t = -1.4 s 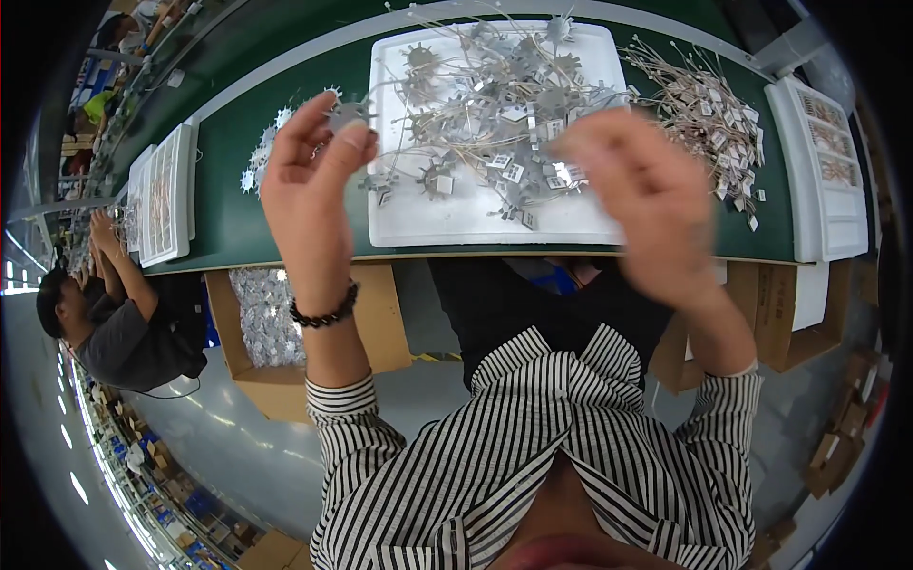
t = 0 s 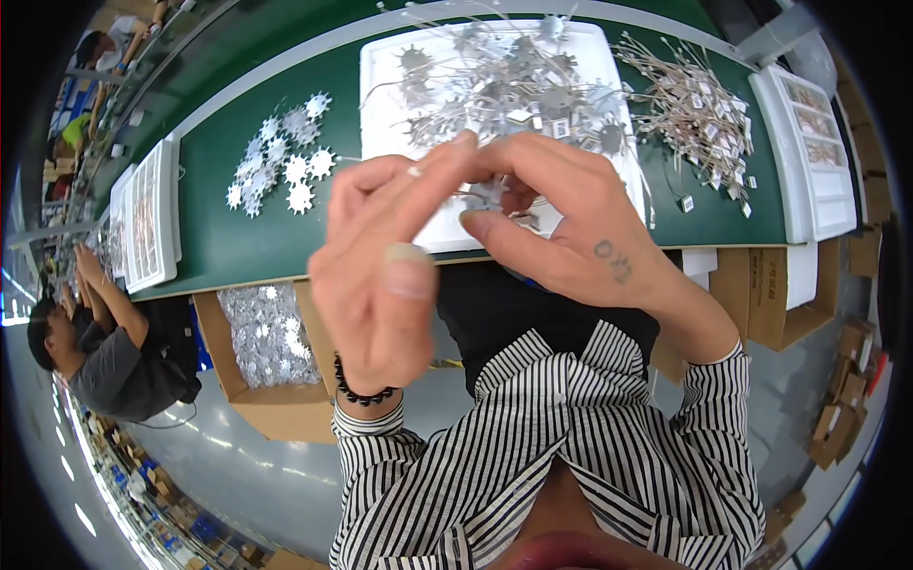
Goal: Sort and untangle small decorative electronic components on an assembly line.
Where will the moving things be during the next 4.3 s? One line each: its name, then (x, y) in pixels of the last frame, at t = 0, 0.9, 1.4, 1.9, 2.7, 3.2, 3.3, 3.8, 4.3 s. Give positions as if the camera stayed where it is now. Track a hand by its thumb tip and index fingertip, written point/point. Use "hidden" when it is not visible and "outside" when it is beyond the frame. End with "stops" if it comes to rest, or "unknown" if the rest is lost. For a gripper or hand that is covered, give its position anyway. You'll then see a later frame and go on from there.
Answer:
silver star-shaped plate: hidden hidden hidden (281, 178) (420, 151) (429, 170) (433, 171) (465, 179) hidden
thin wire with white tag: hidden hidden hidden (733, 77) (450, 164) (552, 247) (555, 253) (556, 264) hidden
left hand: (418, 241)/(458, 151) (319, 115)/(302, 100) (284, 119)/(265, 108) (280, 183)/(267, 163) (433, 174)/(403, 138) (438, 193)/(422, 146) (438, 198)/(425, 151) (458, 210)/(458, 170) (375, 116)/(365, 102)
right hand: (486, 211)/(478, 183) (685, 51)/(684, 43) (729, 103)/(722, 92) (718, 48)/(704, 51) (467, 172)/(489, 198) (459, 165)/(478, 206) (461, 171)/(482, 216) (481, 162)/(483, 211) (476, 177)/(487, 147)

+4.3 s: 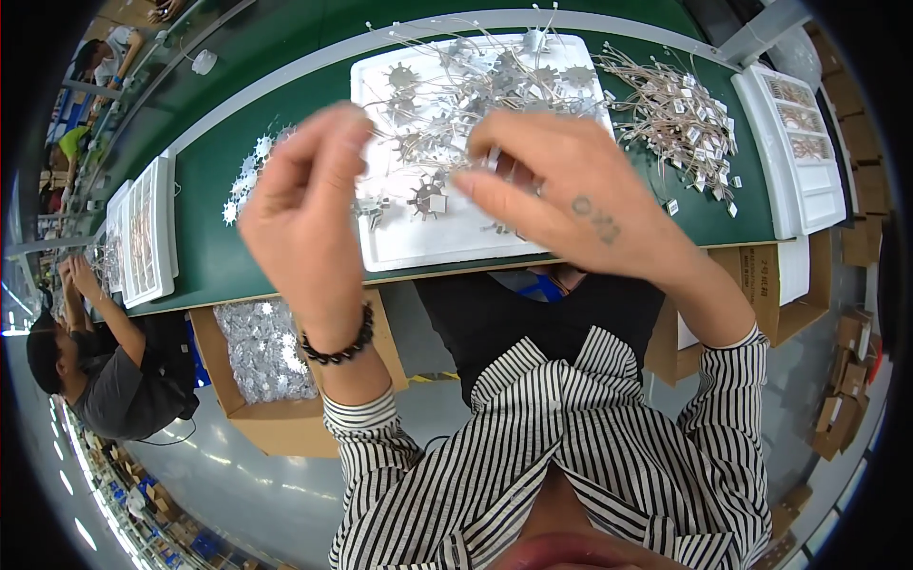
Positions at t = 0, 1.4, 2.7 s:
silver star-shaped plate: hidden (272, 207) (457, 144)
thin wire with white tag: hidden (669, 59) (528, 170)
left hand: (369, 131)/(358, 117) (281, 201)/(269, 186) (473, 165)/(449, 126)
right hand: (465, 187)/(476, 158) (676, 66)/(677, 71) (551, 185)/(552, 190)

